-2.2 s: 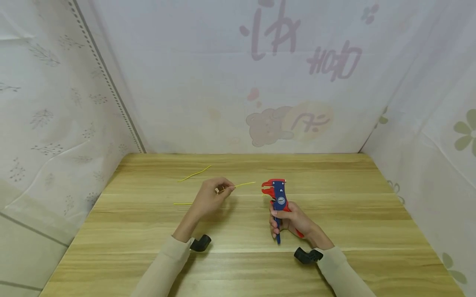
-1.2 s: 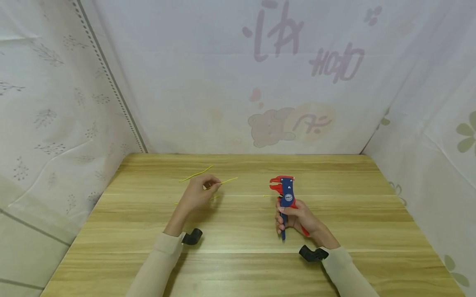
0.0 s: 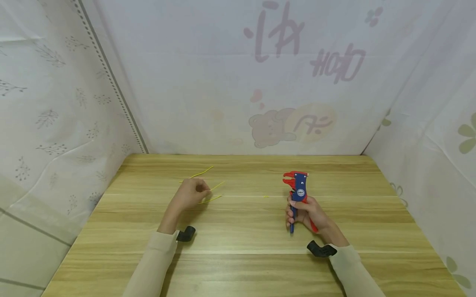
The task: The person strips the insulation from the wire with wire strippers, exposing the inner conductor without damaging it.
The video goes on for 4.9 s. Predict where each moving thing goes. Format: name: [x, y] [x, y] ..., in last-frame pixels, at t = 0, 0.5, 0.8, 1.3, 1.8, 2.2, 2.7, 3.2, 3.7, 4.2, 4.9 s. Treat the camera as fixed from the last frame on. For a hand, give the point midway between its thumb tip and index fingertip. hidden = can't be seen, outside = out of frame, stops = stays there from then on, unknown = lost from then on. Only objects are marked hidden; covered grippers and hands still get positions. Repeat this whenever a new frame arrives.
yellow wire: [206, 191] [205, 194] [206, 195] [206, 197] [201, 200] stops
yellow wire: [197, 175] [197, 175] [197, 175] [197, 175] [197, 175] [197, 175] [197, 175] [199, 176] [201, 176] [203, 177] [211, 181]
left hand: [204, 194] [202, 197] [201, 197] [202, 197] [199, 185] [196, 175] [196, 175] [194, 176] [196, 177] [198, 177] [206, 181]

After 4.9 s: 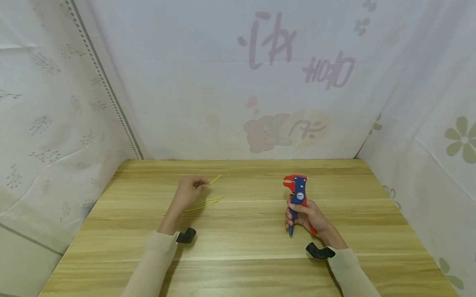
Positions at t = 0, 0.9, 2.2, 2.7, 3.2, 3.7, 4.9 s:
red and blue wire stripper: [300, 198] [296, 199] [286, 204] [282, 206] [280, 207] [278, 209] [277, 210]
yellow wire: [207, 186] [222, 186] [234, 192] [239, 194] [244, 197] stops
left hand: [202, 186] [217, 187] [229, 194] [233, 196] [237, 199] [239, 200] [240, 201]
right hand: [284, 207] [281, 209] [273, 215] [270, 218] [267, 220] [266, 222] [265, 223]

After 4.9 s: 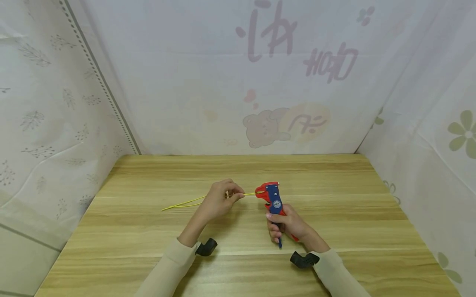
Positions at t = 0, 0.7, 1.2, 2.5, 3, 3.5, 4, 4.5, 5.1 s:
red and blue wire stripper: [276, 206] [276, 206] [276, 206] [277, 205] [282, 202] [284, 200] [288, 198] [291, 196] [298, 192]
yellow wire: [245, 195] [245, 195] [245, 195] [239, 194] [228, 189] [222, 187] [217, 185] [212, 185] [205, 182]
left hand: [239, 197] [239, 198] [239, 198] [234, 198] [224, 192] [219, 189] [214, 188] [208, 187] [201, 184]
right hand: [264, 219] [263, 219] [262, 218] [265, 218] [268, 213] [270, 212] [274, 208] [276, 206] [282, 202]

